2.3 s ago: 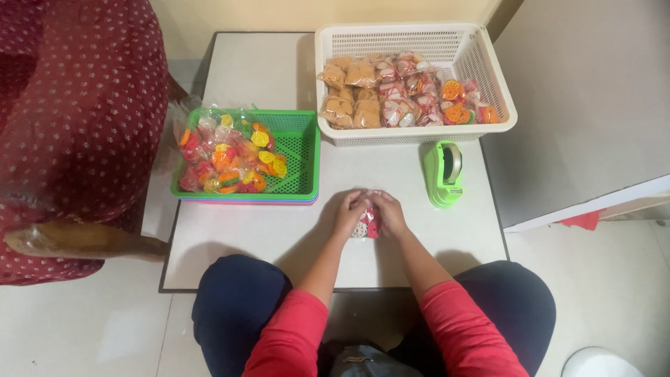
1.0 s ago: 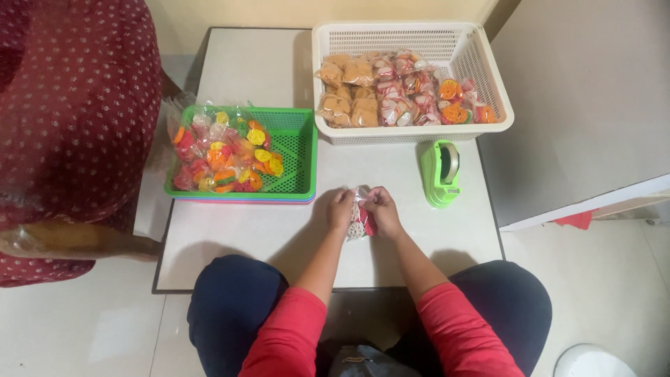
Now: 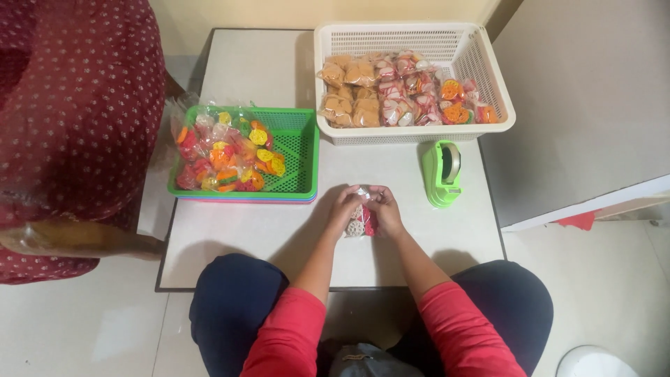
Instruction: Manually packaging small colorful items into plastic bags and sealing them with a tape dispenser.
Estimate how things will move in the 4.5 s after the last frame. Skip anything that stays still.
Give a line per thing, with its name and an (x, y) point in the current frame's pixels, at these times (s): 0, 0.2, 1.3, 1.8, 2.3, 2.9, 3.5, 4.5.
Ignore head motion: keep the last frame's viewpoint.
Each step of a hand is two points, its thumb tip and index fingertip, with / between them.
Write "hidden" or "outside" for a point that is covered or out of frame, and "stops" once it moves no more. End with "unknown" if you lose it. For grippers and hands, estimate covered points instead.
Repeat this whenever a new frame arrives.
right hand: (361, 200)/(368, 187) (357, 200)/(362, 185) (361, 200)/(361, 189) (362, 198)/(360, 192) (362, 199)/(360, 196) (364, 199)/(362, 199) (364, 205)/(359, 202) (370, 202)/(365, 201)

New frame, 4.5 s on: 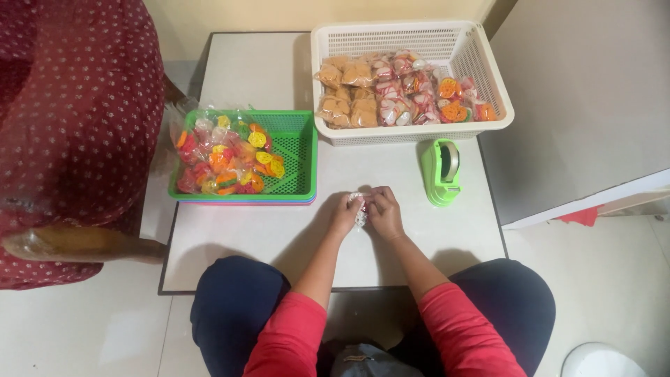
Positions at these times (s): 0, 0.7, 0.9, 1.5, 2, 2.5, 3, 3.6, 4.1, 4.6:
right hand: (371, 201)/(367, 201) (452, 183)/(459, 184) (449, 184)/(455, 183) (455, 195)/(463, 200) (461, 194)/(466, 198) (415, 207)/(418, 210) (370, 197)/(367, 191) (366, 200)/(390, 182) (364, 195)/(381, 191) (370, 182)/(377, 184)

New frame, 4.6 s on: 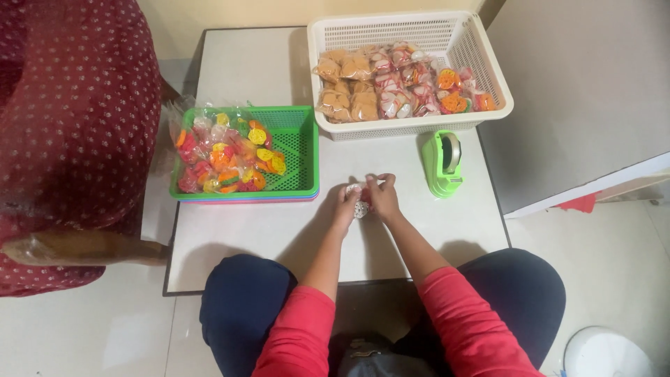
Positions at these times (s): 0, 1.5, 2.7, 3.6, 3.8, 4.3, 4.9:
small clear bag of colorful round pieces: (361, 200) (368, 197) (370, 192) stops
left hand: (363, 185)/(351, 185) (359, 184)/(358, 183) (376, 196)/(367, 186) (380, 201)/(364, 188) (380, 201)/(358, 187) (379, 198)/(359, 185) (373, 193)/(358, 185)
right hand: (369, 176)/(377, 179) (368, 193)/(370, 180) (371, 186)/(372, 176) (373, 184)/(374, 175) (372, 183)/(372, 176) (380, 171)/(373, 171) (375, 178)/(375, 173)

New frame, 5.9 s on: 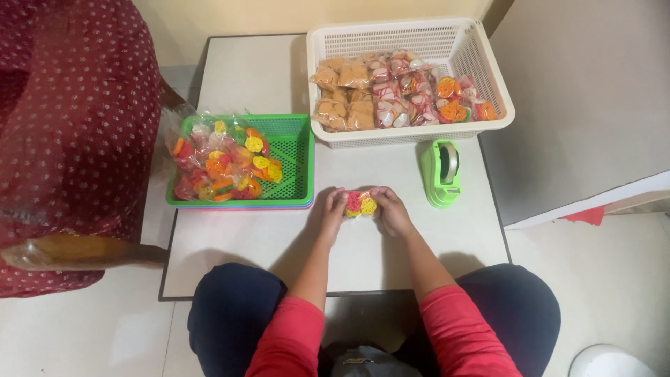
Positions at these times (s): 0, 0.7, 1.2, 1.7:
small clear bag of colorful round pieces: (360, 204) (372, 196) (368, 195) (383, 169)
left hand: (348, 191)/(344, 188) (365, 204)/(350, 193) (359, 198)/(350, 193) (372, 167)/(359, 160)
right hand: (369, 190)/(368, 189) (387, 185)/(385, 185) (373, 194)/(378, 183) (389, 177)/(390, 159)

